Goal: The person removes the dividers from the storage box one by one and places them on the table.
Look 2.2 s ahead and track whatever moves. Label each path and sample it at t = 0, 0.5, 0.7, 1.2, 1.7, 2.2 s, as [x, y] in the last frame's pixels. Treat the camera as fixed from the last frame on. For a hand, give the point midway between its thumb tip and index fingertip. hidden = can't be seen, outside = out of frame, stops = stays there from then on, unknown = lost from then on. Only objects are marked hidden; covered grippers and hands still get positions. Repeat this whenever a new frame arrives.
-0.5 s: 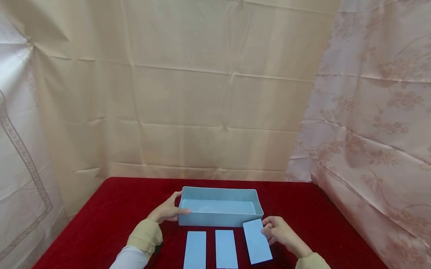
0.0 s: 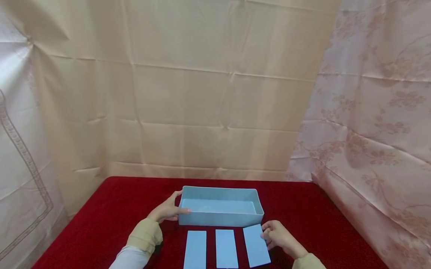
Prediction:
right hand: [262, 234] [261, 240] [259, 241] stops

